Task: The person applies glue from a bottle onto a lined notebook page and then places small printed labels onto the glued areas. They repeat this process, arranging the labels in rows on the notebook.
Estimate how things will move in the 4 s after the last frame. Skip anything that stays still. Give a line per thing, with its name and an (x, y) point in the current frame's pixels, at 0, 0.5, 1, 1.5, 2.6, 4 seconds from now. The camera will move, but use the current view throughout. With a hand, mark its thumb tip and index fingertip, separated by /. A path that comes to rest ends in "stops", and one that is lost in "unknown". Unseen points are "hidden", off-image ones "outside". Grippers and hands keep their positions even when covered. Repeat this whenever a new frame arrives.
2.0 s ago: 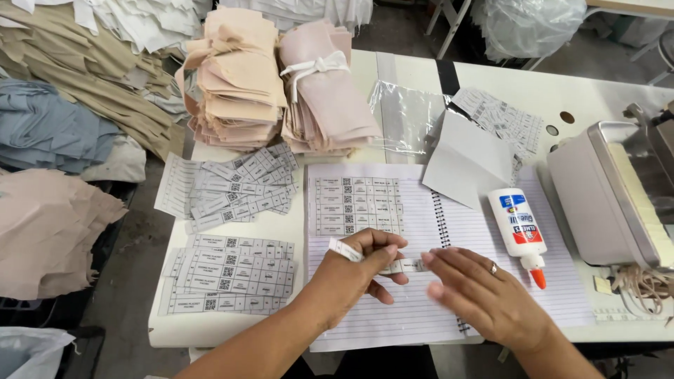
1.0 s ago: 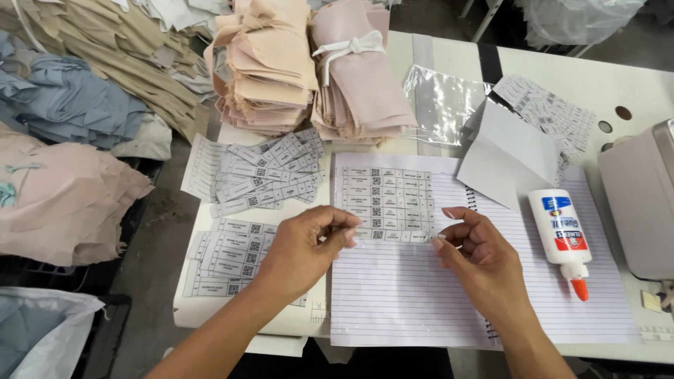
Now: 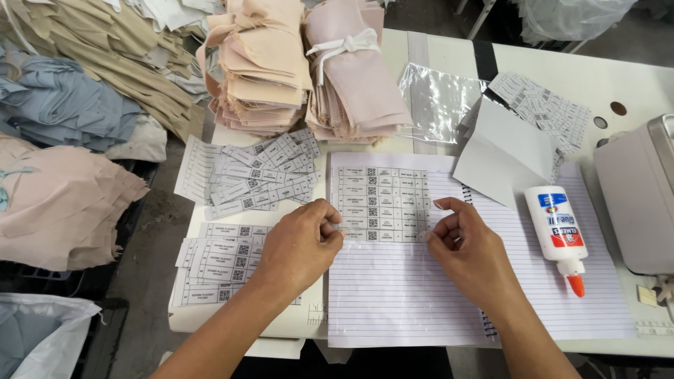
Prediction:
left hand: (333, 236)/(337, 230) (336, 236)/(337, 226) (343, 240)/(369, 215) (396, 272)/(384, 228) (351, 341)/(351, 307) (216, 274)/(207, 249)
right hand: (431, 238)/(435, 208) (430, 238)/(438, 207) (437, 240)/(441, 201) (464, 275)/(442, 225) (480, 326)/(435, 298) (453, 334)/(448, 328)

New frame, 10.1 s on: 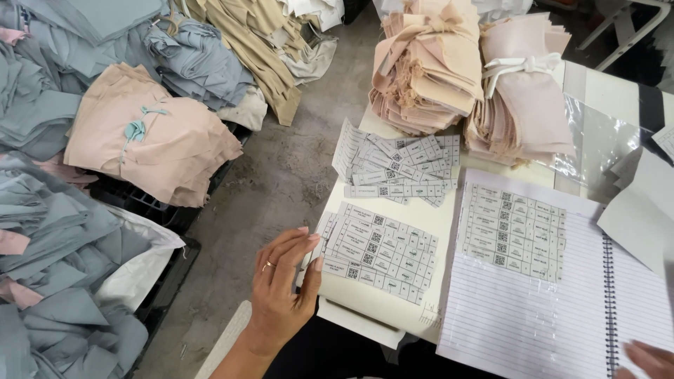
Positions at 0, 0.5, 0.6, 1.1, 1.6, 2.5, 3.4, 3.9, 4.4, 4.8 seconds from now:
left hand: (319, 258)/(315, 241) (313, 262)/(315, 247) (320, 264)/(321, 248) (329, 267)/(336, 258) (342, 276)/(349, 263) (352, 289)/(357, 268) (366, 290)/(369, 272) unknown
right hand: (612, 367)/(625, 341) (522, 333)/(525, 321) (505, 331)/(508, 318) (489, 332)/(489, 313) (491, 332)/(491, 315) (485, 330)/(486, 312) (425, 281)/(429, 252) (412, 275)/(417, 235) (415, 277)/(419, 236) (500, 257)/(486, 221)

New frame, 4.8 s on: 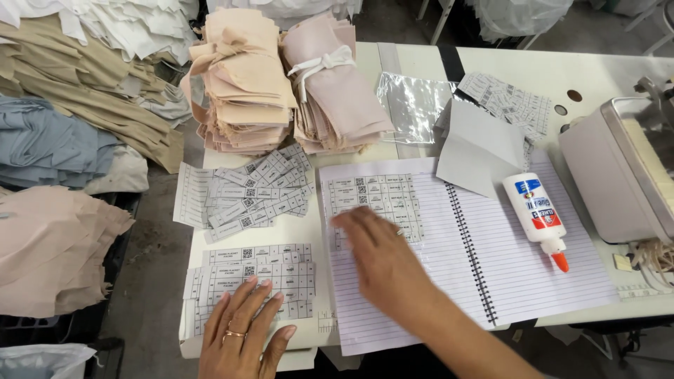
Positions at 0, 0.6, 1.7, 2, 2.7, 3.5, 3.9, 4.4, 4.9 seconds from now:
long printed QR label strip: hidden hidden hidden (518, 97) (528, 89) (423, 253) (424, 262) (418, 259) (412, 258)
left hand: (291, 327)/(284, 298) (317, 317)/(305, 285) unknown
right hand: (357, 247)/(334, 219) (430, 179)/(421, 151) (447, 174)/(448, 154) (530, 121)/(539, 112) (555, 114)/(549, 94) (469, 247)/(453, 211) (472, 246)/(459, 211) (469, 245)/(459, 210) (467, 251)/(460, 210)

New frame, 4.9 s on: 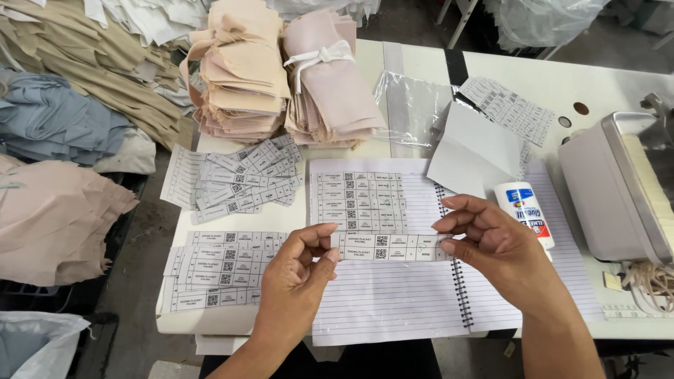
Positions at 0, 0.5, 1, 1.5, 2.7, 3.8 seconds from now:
left hand: (336, 255)/(337, 228) (336, 256)/(337, 230) (335, 255)/(335, 231) (334, 257)/(337, 233) (282, 293)/(288, 273) (268, 300)/(274, 281)
right hand: (446, 246)/(443, 205) (445, 246)/(442, 207) (444, 245)/(441, 209) (445, 242)/(443, 210) (506, 139)/(508, 118) (464, 188)/(456, 165)

